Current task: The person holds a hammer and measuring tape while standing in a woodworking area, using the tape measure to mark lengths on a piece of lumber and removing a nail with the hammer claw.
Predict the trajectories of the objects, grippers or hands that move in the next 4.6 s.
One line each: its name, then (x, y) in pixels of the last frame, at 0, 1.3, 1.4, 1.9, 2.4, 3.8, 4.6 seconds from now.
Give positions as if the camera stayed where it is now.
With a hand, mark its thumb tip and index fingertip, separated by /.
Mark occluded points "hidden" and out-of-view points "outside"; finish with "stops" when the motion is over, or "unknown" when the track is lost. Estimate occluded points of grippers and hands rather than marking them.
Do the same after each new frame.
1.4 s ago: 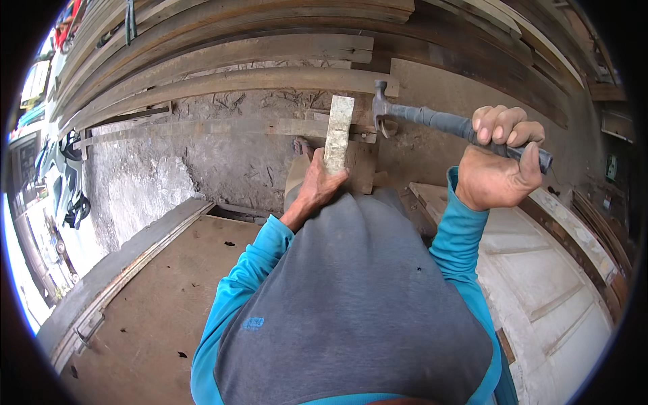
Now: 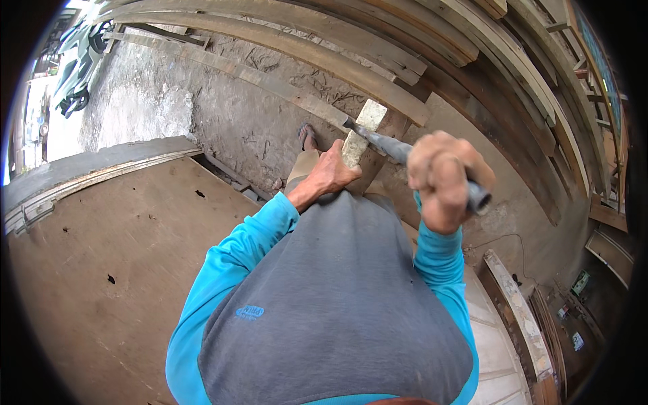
claw hammer with wrapped handle: (405, 153) (303, 74) (320, 90) (248, 79) (228, 73) (180, 43) (265, 82)
short white-painted wood block: (362, 133) (356, 152) (357, 149) (373, 115) (363, 116) (360, 124) (262, 104)
left hand: (357, 168)/(342, 150) (357, 164)/(349, 147) (356, 165)/(346, 151) (359, 169)/(354, 157) (356, 167)/(348, 156) (312, 145)/(317, 146) (235, 98)/(256, 115)
right hand: (444, 160)/(433, 176) (259, 62)/(295, 77) (276, 74)/(307, 89) (223, 75)/(254, 81) (214, 76)/(239, 78) (171, 25)/(200, 40) (303, 18)/(309, 63)

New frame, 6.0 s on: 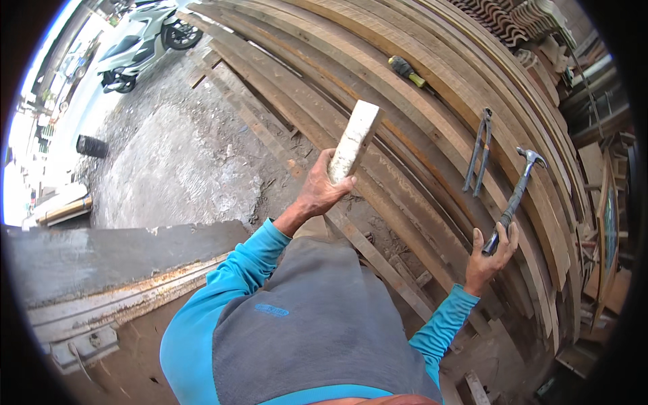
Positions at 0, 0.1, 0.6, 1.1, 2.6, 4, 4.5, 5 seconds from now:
claw hammer with wrapped handle: (514, 200) (515, 200) (517, 203) (515, 203) (292, 103) (241, 68) (233, 63) (223, 50)
short white-painted wood block: (353, 142) (361, 120) (391, 40) (378, 40) stops
chisel with black and yellow handle: (410, 74) (410, 74) (410, 74) (425, 85) (207, 101) (200, 53) stops
left hand: (355, 179)/(342, 152) (359, 159)/(347, 130) (375, 59)/(373, 32) (421, 86)/(414, 67) (217, 95)/(218, 99) (210, 49)/(211, 52) stops
right hand: (481, 230)/(500, 223) (481, 232)/(505, 223) (491, 223)/(500, 222) (494, 217)/(489, 221) (287, 117)/(296, 121) (232, 76)/(242, 76) (226, 71)/(236, 68) (217, 58)/(225, 53)

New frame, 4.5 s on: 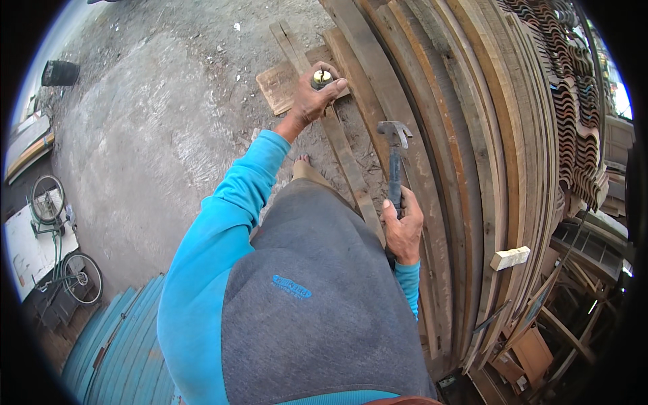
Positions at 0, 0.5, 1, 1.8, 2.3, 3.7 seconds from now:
claw hammer with wrapped handle: (395, 180) (397, 159) (435, 140) (359, 142) (393, 159) (425, 162)
chisel with black and yellow handle: (322, 79) (328, 83) (339, 94) (341, 98) (342, 101) (342, 103)
left hand: (344, 82)/(336, 79) (348, 87)/(340, 86) (357, 104)/(349, 100) (355, 110)/(351, 97) (344, 118)/(350, 90) (349, 119)/(350, 99)
right hand: (388, 202)/(393, 188) (390, 184)/(398, 166) (408, 183)/(428, 155) (365, 164)/(377, 156) (382, 175)/(388, 176) (396, 176)/(405, 174)

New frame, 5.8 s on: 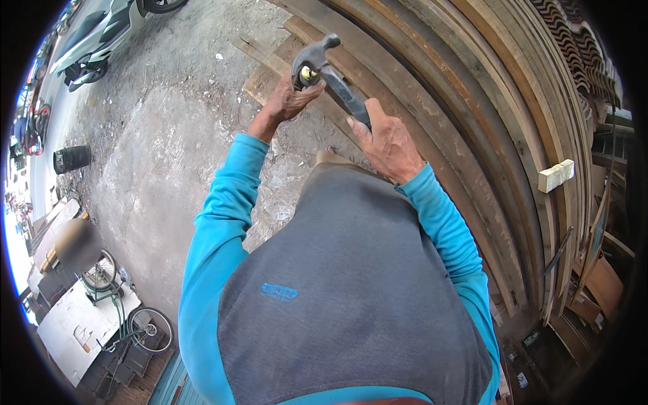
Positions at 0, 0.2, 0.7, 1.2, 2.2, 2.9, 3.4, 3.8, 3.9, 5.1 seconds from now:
claw hammer with wrapped handle: (346, 96) (425, 59) (358, 70) (372, 48) (338, 45) (333, 87) (348, 59) hidden (508, 51) (414, 154)
chisel with black and yellow handle: (308, 75) (309, 73) (310, 71) (285, 65) (292, 72) (303, 70) (312, 69) (309, 72) (312, 70) (308, 74)
left hand: (324, 83)/(318, 67) (326, 83)/(322, 71) (330, 80)/(323, 72) (304, 65)/(299, 62) (313, 73)/(308, 70) (323, 76)/(319, 68) (329, 74)/(323, 69) stops
right hand: (356, 115)/(371, 110) (386, 89)/(403, 81) (359, 99)/(376, 95) (362, 82)/(376, 74) (335, 85)/(351, 70) (357, 102)/(370, 94) (369, 81)/(381, 76) outside (399, 28)/(411, 34) (402, 177)/(417, 163)

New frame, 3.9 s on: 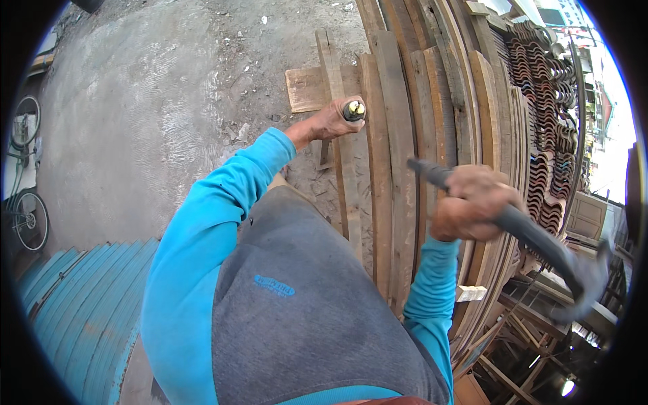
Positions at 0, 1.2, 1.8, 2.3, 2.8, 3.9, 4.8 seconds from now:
claw hammer with wrapped handle: (516, 223) (369, 222) (360, 210) (362, 209) (363, 213) (353, 190) (349, 220)
chisel with black and yellow handle: (353, 110) (351, 112) (365, 128) (348, 113) (304, 115) (298, 127) (329, 131)
left hand: (365, 125)/(362, 117) (368, 126)/(364, 121) (372, 143)/(369, 128) (365, 119)/(347, 107) (323, 116)/(313, 105) (325, 134)/(323, 125) (342, 133)/(337, 123)
right hand: (476, 169)/(474, 172) (350, 234)/(367, 231) (344, 232)/(364, 222) (344, 228)/(363, 221) (345, 227)/(365, 219) (354, 213)/(368, 206) (350, 219)/(369, 213)

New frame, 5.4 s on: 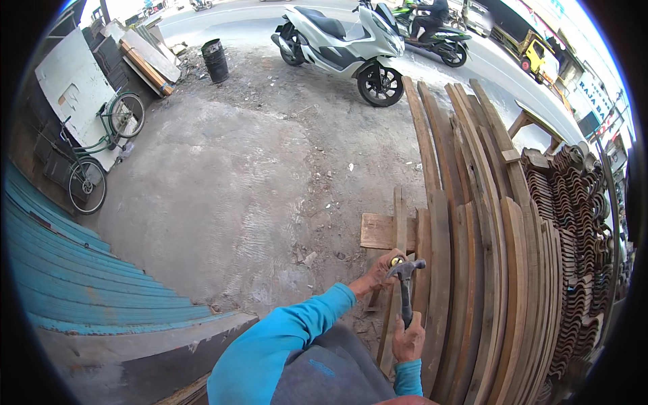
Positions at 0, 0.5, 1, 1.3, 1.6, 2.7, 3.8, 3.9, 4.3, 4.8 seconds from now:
claw hammer with wrapped handle: (406, 301) (408, 296) (400, 296) (413, 311) (406, 282) (426, 319) (386, 360) (386, 360) (386, 364) (390, 370)
chisel with black and yellow handle: (396, 262) (393, 262) (395, 262) (396, 262) (393, 256) (396, 259) (391, 263) (394, 277) (384, 243) (401, 309)
left hand: (405, 275)/(406, 261) (404, 274)/(406, 263) (405, 270)/(405, 260) (404, 272)/(403, 261) (402, 265)/(401, 257) (386, 263)/(401, 249) (399, 269)/(400, 262) (401, 280)/(404, 272) (392, 229)/(389, 225) (410, 305)/(409, 293)
right hand: (400, 316)/(408, 318) (408, 312)/(417, 311) (399, 316)/(411, 315) (408, 313)/(421, 312) (402, 305)/(414, 305) (414, 333)/(421, 334) (367, 373)/(386, 374) (366, 374)/(386, 374) (367, 377)/(387, 377) (368, 379)/(388, 380)

